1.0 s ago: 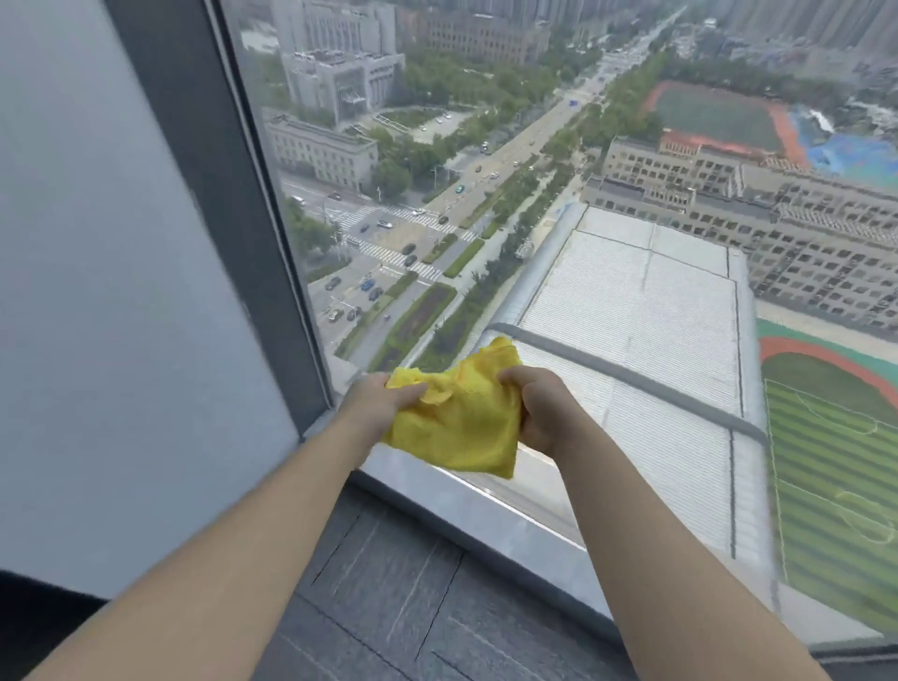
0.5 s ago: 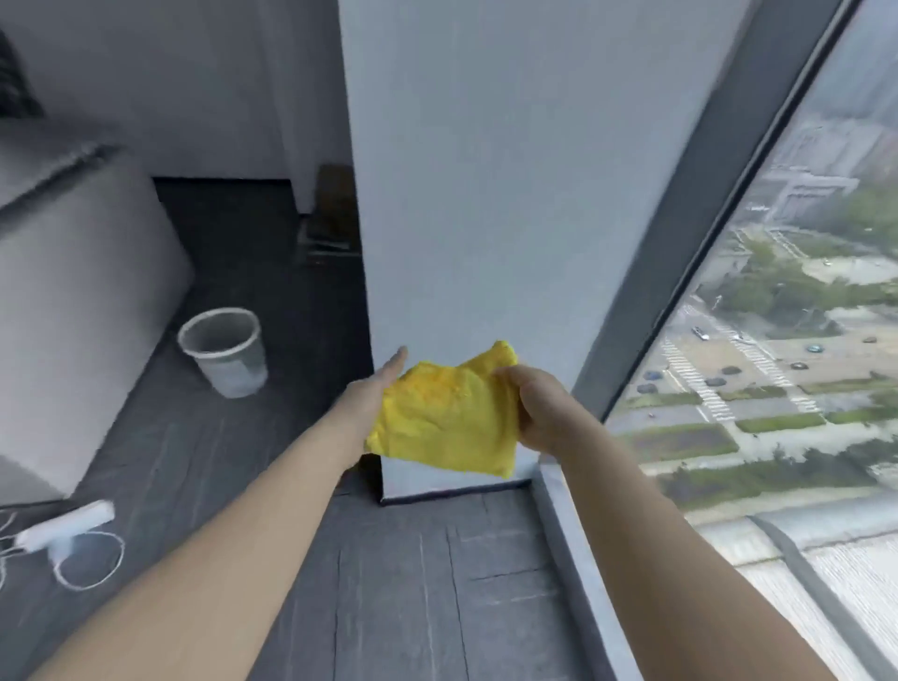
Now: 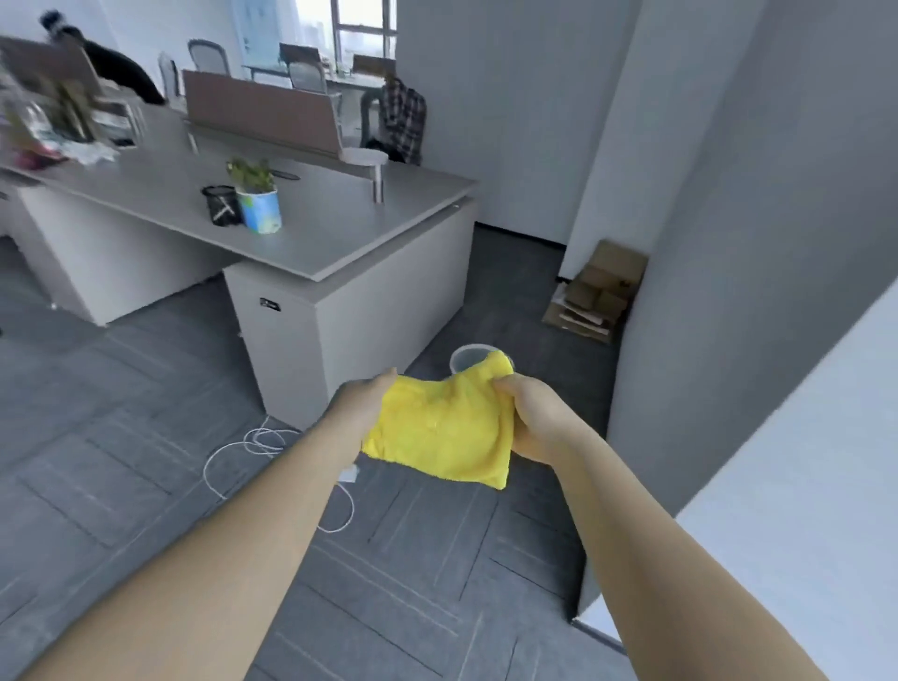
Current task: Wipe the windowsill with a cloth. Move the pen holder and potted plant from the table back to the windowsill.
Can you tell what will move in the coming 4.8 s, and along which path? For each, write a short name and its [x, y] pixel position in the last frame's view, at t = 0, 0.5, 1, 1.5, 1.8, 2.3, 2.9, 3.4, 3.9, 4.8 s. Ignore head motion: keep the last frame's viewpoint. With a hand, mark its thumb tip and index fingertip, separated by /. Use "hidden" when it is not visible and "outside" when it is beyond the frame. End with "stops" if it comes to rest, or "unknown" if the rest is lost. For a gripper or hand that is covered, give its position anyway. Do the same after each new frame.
yellow cloth: [443, 425] [291, 328] [287, 263] [301, 257] [309, 267] [312, 270] [312, 270] [312, 270] [312, 270] hidden
black mesh pen holder: [222, 205] [222, 205] [222, 205] [222, 205] [222, 205] [222, 205] [218, 205] [212, 196] [237, 184] [305, 405]
plant in blue pot: [258, 204] [258, 204] [258, 204] [258, 204] [258, 204] [258, 204] [258, 210] [251, 200] [273, 196] [235, 511]
left hand: [394, 363]/[391, 383] [254, 303]/[264, 305] [259, 255]/[268, 244] [278, 248]/[289, 241] [286, 258]/[295, 257] [235, 230]/[236, 233] [231, 227]/[225, 216] [227, 212]/[223, 203] [248, 202]/[257, 192] [298, 448]/[358, 407]
right hand: [488, 384]/[473, 375] [316, 301]/[313, 295] [306, 261]/[305, 249] [315, 259]/[319, 251] [322, 266]/[330, 265] [259, 238]/[285, 232] [247, 229]/[283, 225] [243, 218]/[274, 209] [268, 214]/[300, 207] [269, 511]/[233, 595]

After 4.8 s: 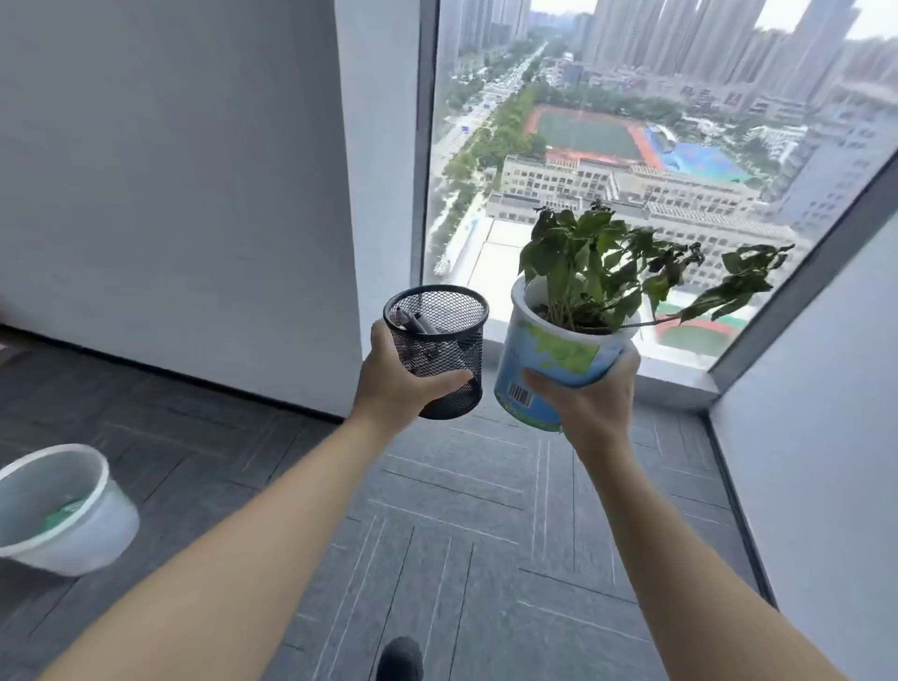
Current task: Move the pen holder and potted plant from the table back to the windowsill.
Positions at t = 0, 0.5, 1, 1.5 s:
black mesh pen holder: [439, 350] [530, 233] [565, 233] [553, 260]
plant in blue pot: [564, 337] [635, 244] [639, 235] [599, 262]
left hand: [466, 371]/[414, 330] [555, 244]/[514, 226] [577, 244]/[554, 229] [561, 267]/[545, 256]
right hand: [524, 372]/[595, 332] [598, 265]/[657, 249] [616, 249]/[649, 242] [585, 273]/[607, 266]

